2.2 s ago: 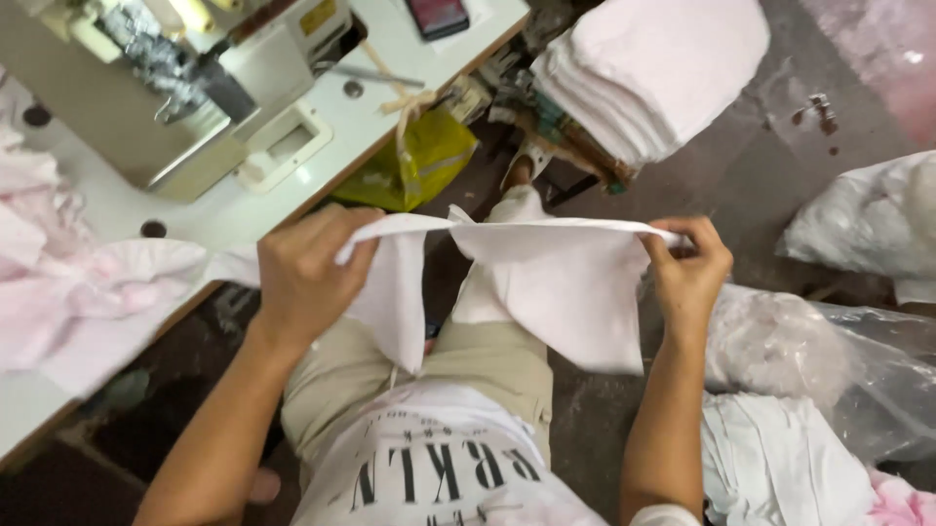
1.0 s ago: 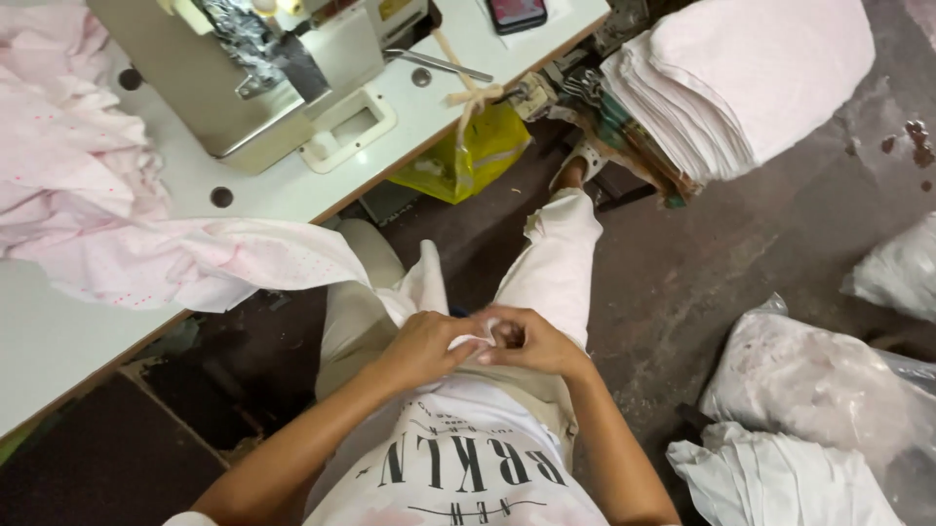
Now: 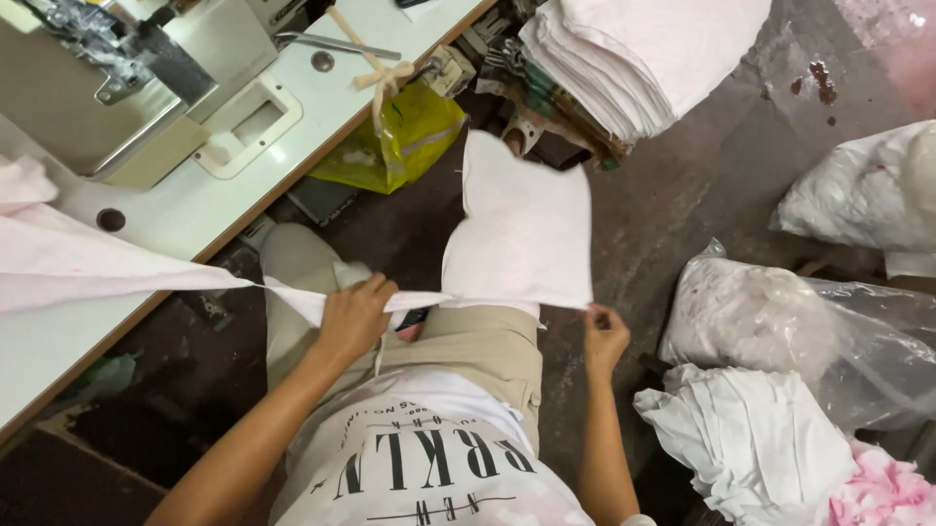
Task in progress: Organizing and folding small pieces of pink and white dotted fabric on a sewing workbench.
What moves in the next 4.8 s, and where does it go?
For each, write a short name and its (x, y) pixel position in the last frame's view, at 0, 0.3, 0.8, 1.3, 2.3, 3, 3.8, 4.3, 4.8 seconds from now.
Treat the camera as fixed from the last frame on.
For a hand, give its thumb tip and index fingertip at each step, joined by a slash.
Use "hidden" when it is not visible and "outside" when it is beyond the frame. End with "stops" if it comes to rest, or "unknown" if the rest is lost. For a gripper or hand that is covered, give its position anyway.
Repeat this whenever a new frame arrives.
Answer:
pink dotted fabric piece: (524, 234) (497, 248) (497, 248) (497, 248) (497, 248) (497, 248) hidden hidden hidden
pink dotted fabric piece: (329, 300) (375, 296) (383, 334) (418, 258) (597, 342) (561, 212) (496, 248) stops
pink dotted fabric piece: (124, 267) (124, 267) (124, 267) (173, 298) (374, 310) (379, 224) (362, 310) (530, 272) (535, 224)
pink dotted fabric piece: hidden hidden hidden hidden (164, 306) (164, 306) (164, 306) (362, 282) (376, 276)
left hand: (385, 311)/(391, 296) (393, 320)/(381, 323) (379, 330)/(377, 330) (176, 322)/(38, 281) (378, 279)/(396, 271) (363, 267)/(377, 253) (402, 364)/(407, 366) (304, 245)/(310, 235) (384, 304)/(392, 298)
right hand: (586, 311)/(589, 308) (502, 310)/(503, 295) (400, 346)/(377, 310) (442, 257)/(428, 242) (679, 348)/(685, 331) (647, 271)/(653, 273) (430, 343)/(410, 310) (625, 224)/(639, 217) (580, 302)/(584, 295)

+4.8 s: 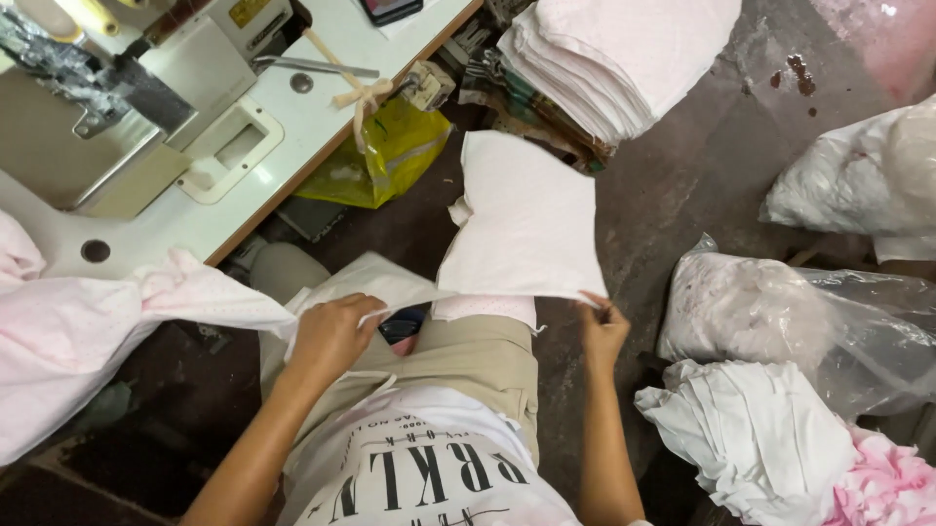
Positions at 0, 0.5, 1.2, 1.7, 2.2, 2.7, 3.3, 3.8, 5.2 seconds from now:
pink dotted fabric piece: (524, 226) (477, 254) (477, 254) (477, 254) (477, 254) (477, 254) hidden hidden hidden
pink dotted fabric piece: (366, 288) (341, 317) (364, 377) (597, 239) (533, 251) (522, 228) (489, 247) (489, 247) hidden
pink dotted fabric piece: (212, 297) (212, 297) (212, 297) (374, 347) (367, 274) (370, 274) (358, 318) (511, 287) (490, 242)
pink dotted fabric piece: hidden hidden hidden hidden hidden (233, 310) (233, 310) (338, 315) (377, 340)
left hand: (376, 315)/(385, 309) (393, 336)/(393, 345) (331, 354)/(308, 349) (386, 312)/(381, 322) (346, 194)/(351, 183) (381, 310)/(384, 309) (403, 364)/(411, 363) (290, 286)/(306, 271) (205, 289)/(174, 298)
right hand: (574, 302)/(577, 295) (467, 315)/(467, 295) (479, 399)/(491, 384) (678, 285)/(700, 293) (662, 196)/(675, 190) (576, 302)/(582, 300) (437, 352)/(414, 324) (633, 225)/(644, 216) (442, 350)/(451, 345)

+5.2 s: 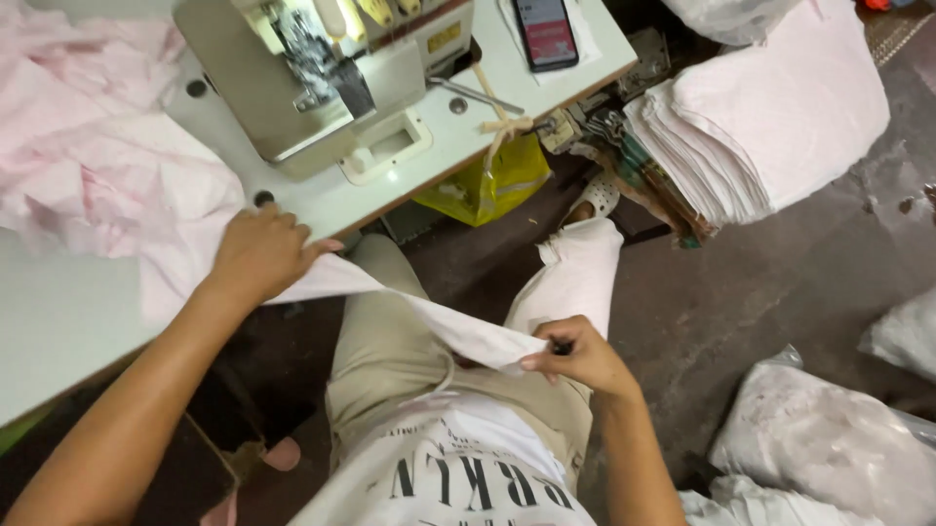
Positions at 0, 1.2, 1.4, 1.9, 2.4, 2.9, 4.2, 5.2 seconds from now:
pink dotted fabric piece: (475, 336) (695, 453) (734, 474) (657, 249) (579, 287) (579, 287) hidden hidden
pink dotted fabric piece: (314, 278) (571, 398) (510, 385) (480, 251) (459, 335) (499, 402) (571, 280) (571, 280)
pink dotted fabric piece: hidden (452, 247) (452, 247) (452, 247) (452, 247) (452, 247) (458, 308) (617, 260)
pink dotted fabric piece: hidden hidden hidden hidden hidden hidden (285, 250) (444, 257)
left hand: (337, 253)/(308, 255) (559, 431)/(545, 433) (513, 356)/(501, 364) (483, 286)/(475, 285) (475, 350)/(474, 356) (451, 379)/(464, 367) (471, 355)/(464, 361) (477, 321)/(470, 310)

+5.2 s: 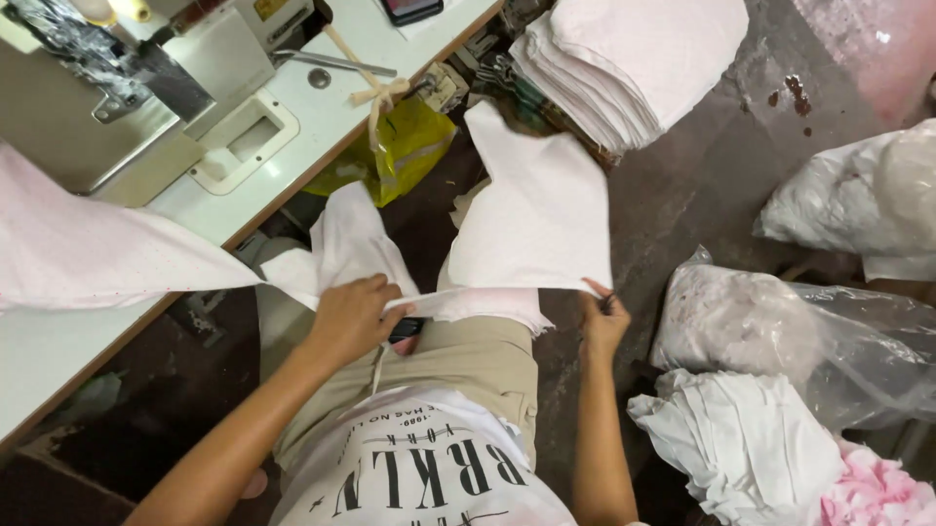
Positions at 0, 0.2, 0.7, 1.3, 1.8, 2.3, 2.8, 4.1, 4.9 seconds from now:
pink dotted fabric piece: (534, 216) (494, 255) (494, 255) hidden hidden hidden hidden hidden hidden
pink dotted fabric piece: (351, 256) (361, 295) (359, 316) (517, 281) (508, 251) (486, 274) (486, 274) (486, 274) hidden
pink dotted fabric piece: (117, 251) (117, 251) (117, 251) (313, 243) (375, 324) (376, 344) (365, 362) (545, 203) (472, 288)
pink dotted fabric piece: hidden hidden hidden hidden (128, 289) (128, 289) (164, 310) (391, 208) (375, 317)
left hand: (406, 313)/(396, 303) (402, 332)/(401, 331) (408, 344)/(407, 348) (253, 258)/(261, 228) (376, 325)/(376, 322) (392, 342)/(390, 349) (251, 268)/(214, 280) (384, 291)/(385, 281) (403, 354)/(399, 359)
right hand: (579, 293)/(585, 286) (547, 317)/(557, 316) (429, 337)/(420, 309) (619, 245)/(633, 238) (557, 314)/(561, 306) (445, 307)/(440, 301) (439, 338)/(417, 295) (630, 268)/(634, 261) (431, 322)/(419, 308)

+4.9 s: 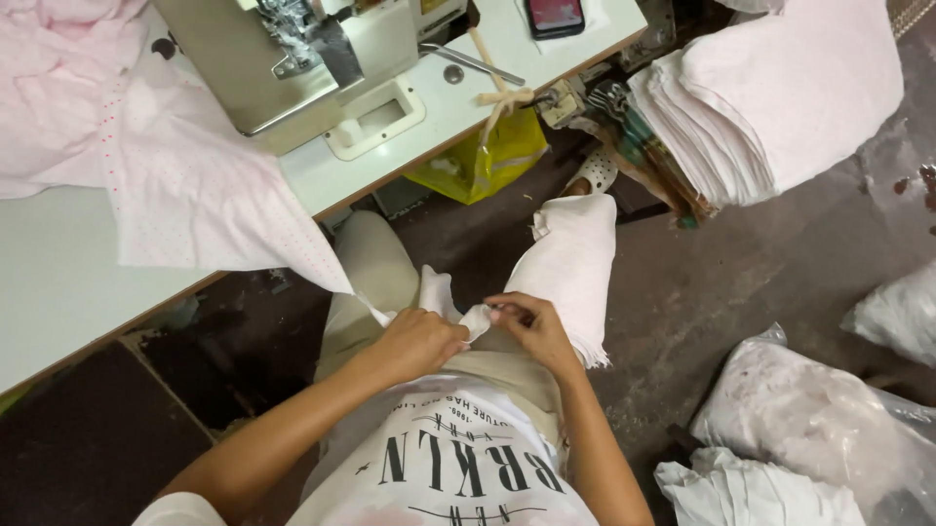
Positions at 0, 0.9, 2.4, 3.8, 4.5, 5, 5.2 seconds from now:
pink dotted fabric piece: (443, 304) (634, 251) (557, 308) hidden hidden hidden hidden
pink dotted fabric piece: (219, 205) (424, 288) (506, 255) (582, 274) (582, 274) (582, 274) hidden
pink dotted fabric piece: hidden hidden (328, 276) (437, 292) (471, 360) (644, 371) (635, 303)
pink dotted fabric piece: hidden hidden hidden (352, 262) (352, 262) (450, 363) (482, 292)
left hand: (461, 346)/(455, 350) (416, 267)/(416, 268) (302, 242)/(287, 235) (440, 333)/(444, 335) (458, 379)/(461, 378) (411, 365)/(415, 355) (478, 231)/(472, 223)
right hand: (493, 324)/(485, 307) (672, 336)/(686, 334) (571, 286)/(564, 254) (617, 356)/(635, 360) (512, 407)/(517, 403) (717, 371)/(731, 376) (801, 299)/(804, 278)

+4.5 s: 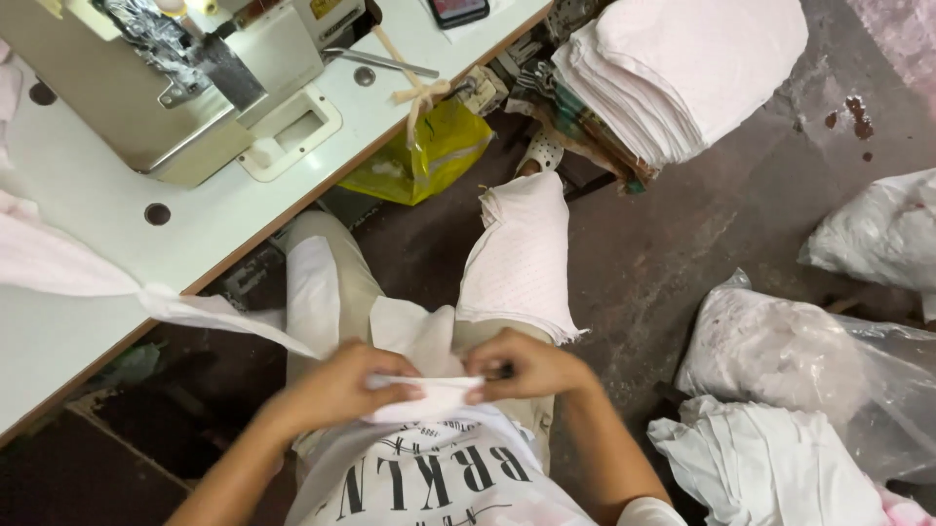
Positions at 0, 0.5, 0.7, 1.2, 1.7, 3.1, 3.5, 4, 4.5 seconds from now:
pink dotted fabric piece: (417, 365) (590, 343) (576, 277) (548, 247) (518, 253) hidden hidden hidden hidden
pink dotted fabric piece: (234, 319) (372, 377) (403, 297) (408, 267) (411, 303) (517, 252) stops
pink dotted fabric piece: hidden hidden hidden (177, 257) (177, 257) (340, 309) (363, 312) (408, 257) (526, 218)
pink dotted fabric piece: hidden hidden hidden hidden hidden (137, 271) (137, 271) (250, 262) (360, 284)
left hand: (412, 386)/(417, 384) (345, 385)/(349, 374) (392, 234)/(385, 228) (414, 325)/(417, 318) (423, 344)/(428, 345) (421, 320)/(413, 327) (421, 308)/(426, 313) (225, 217)/(175, 261) (365, 319)/(357, 320)
right hand: (470, 403)/(476, 399) (661, 329)/(674, 332) (728, 245)/(726, 224) (603, 327)/(608, 323) (455, 315)/(448, 300) (494, 314)/(489, 297) (435, 339)/(434, 290) (519, 243)/(516, 208) (605, 238)/(615, 230)

